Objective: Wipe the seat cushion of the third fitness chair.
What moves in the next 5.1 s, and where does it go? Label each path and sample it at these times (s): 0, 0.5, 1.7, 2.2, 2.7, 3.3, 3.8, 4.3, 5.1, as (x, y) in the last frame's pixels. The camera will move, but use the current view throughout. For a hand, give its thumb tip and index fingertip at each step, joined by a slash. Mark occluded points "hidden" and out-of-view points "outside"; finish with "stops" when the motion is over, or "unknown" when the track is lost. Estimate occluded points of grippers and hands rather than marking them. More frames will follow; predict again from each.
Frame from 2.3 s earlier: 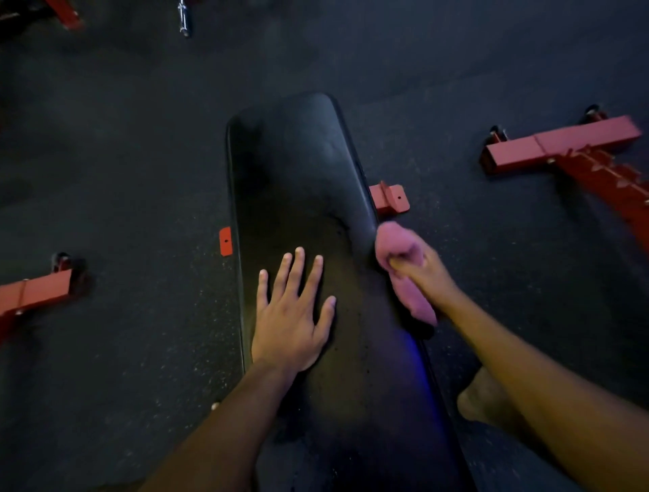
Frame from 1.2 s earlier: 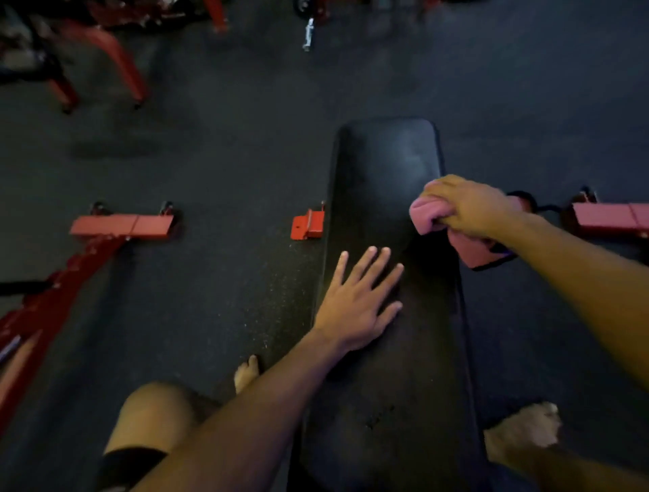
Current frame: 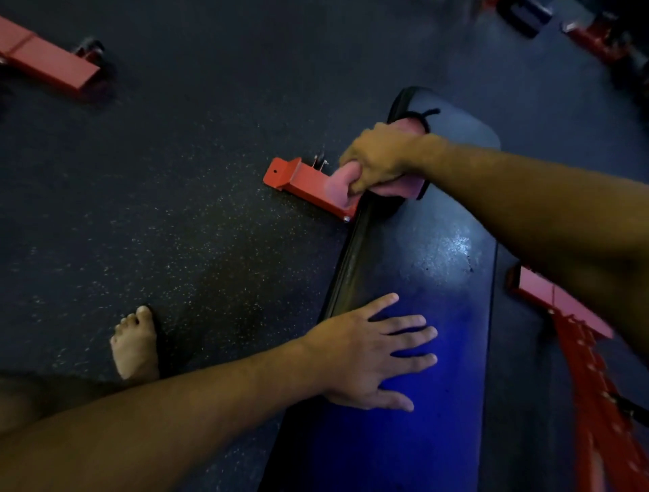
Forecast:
pink cleaning cloth: (380, 169) (372, 205) hidden hidden (519, 369) (472, 391) (479, 380) (471, 390) (458, 343)
left hand: (411, 396)/(430, 348) (412, 399)/(429, 349) outside/(420, 487) outside/(417, 484) outside/(430, 460) outside/(422, 443) outside/(424, 442) outside/(423, 444) outside/(398, 450)
right hand: (349, 200)/(352, 182) (335, 234)/(336, 218) unknown

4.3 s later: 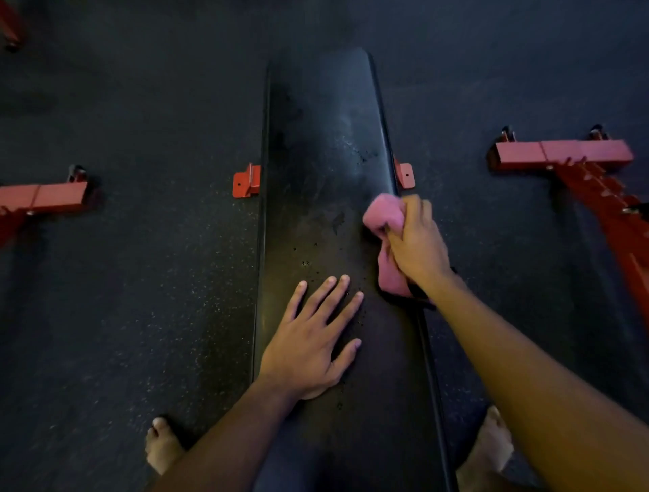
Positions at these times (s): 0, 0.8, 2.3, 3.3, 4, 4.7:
pink cleaning cloth: (391, 243) (366, 216) (343, 230) (335, 266) (400, 328) (397, 345)
left hand: (356, 338)/(356, 292) (337, 344)/(328, 299) (342, 418)/(332, 363) (337, 413)/(330, 363) (328, 410)/(318, 358) (318, 454)/(305, 400)
right hand: (386, 226)/(400, 204) (338, 209)/(343, 177) (320, 225)/(309, 190) (303, 267)/(282, 241) (364, 321)/(375, 284) (369, 349)/(375, 303)

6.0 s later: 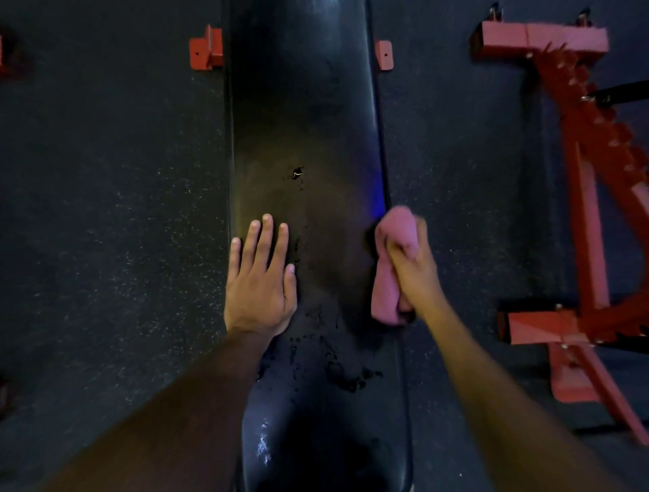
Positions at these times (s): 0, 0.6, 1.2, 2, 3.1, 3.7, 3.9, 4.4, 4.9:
pink cleaning cloth: (393, 264) (386, 201) (385, 187) (318, 153) (326, 157) (276, 231) (306, 227) (290, 225) (244, 214)
left hand: (287, 263)/(275, 226) (288, 264)/(276, 226) (290, 263)/(278, 224) (290, 262)/(279, 225) (295, 277)/(263, 242) (305, 334)/(273, 309) stops
right hand: (388, 248)/(396, 223) (384, 184)/(394, 164) (364, 178)/(375, 129) (293, 173)/(267, 133) (296, 175)/(260, 144) (268, 256)/(232, 214) (301, 239)/(257, 208) (303, 248)/(260, 229) (247, 216)/(191, 213)

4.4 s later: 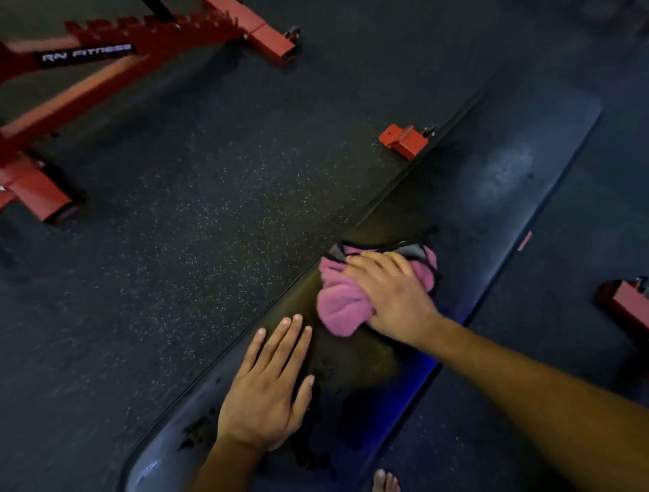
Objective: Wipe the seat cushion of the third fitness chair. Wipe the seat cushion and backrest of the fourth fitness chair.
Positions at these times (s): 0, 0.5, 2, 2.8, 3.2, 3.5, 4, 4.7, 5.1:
pink cleaning cloth: (372, 284) (351, 248) (349, 220) (527, 478) hidden hidden hidden hidden outside
left hand: (308, 375)/(302, 329) (308, 377)/(302, 328) (306, 377)/(301, 328) (302, 401)/(300, 343) unknown
right hand: (364, 309)/(350, 267) (353, 250)/(320, 216) (325, 234)/(333, 230) (593, 386)/(539, 381) unknown

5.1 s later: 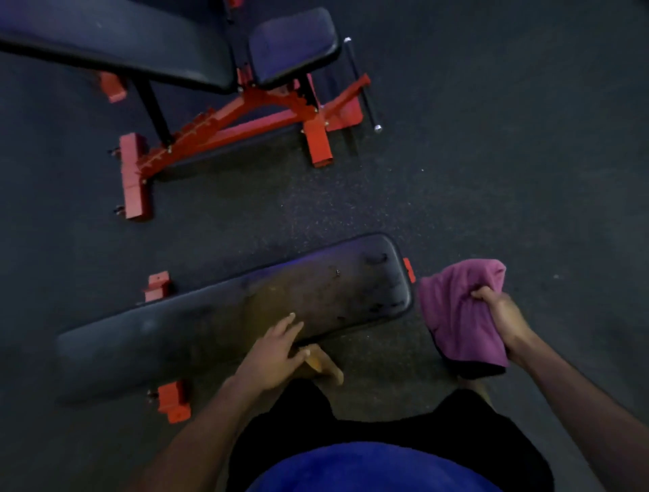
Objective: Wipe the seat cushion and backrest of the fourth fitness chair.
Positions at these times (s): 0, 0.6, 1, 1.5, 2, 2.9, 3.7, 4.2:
pink cleaning cloth: (463, 312) (366, 356) (324, 334) (367, 317) (354, 320) (293, 326) (308, 279) (313, 294)
left hand: (303, 349)/(297, 319) (286, 312)/(296, 286) (303, 295)/(319, 277) (301, 294)/(317, 276) (301, 293)/(317, 276) (261, 307)/(271, 286) (258, 312)/(267, 288) (257, 312)/(266, 288)
right hand: (467, 296)/(458, 302) (360, 345)/(376, 331) (289, 335)/(313, 322) (354, 306)/(371, 297) (343, 319)/(358, 304) (278, 327)/(280, 307) (292, 282)/(290, 266) (294, 290)/(296, 273)

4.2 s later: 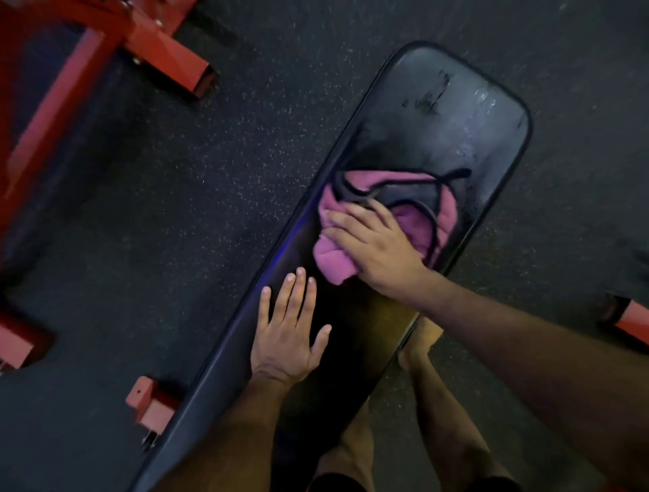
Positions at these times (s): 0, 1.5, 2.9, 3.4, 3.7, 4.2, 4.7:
pink cleaning cloth: (385, 223) (522, 137) (560, 95) (459, 56) (504, 92) (463, 73) (483, 77)
left hand: (321, 322)/(304, 277) (435, 182)/(444, 139) (436, 181)/(448, 138) (436, 181)/(443, 137) (435, 180)/(442, 135) (420, 181)/(379, 155) (412, 209)/(375, 183)
right hand: (350, 243)/(328, 218) (528, 113)/(532, 99) (548, 70)/(552, 42) (423, 38)/(419, 41) (496, 91)/(475, 59) (447, 82)/(428, 40) (462, 80)/(438, 39)

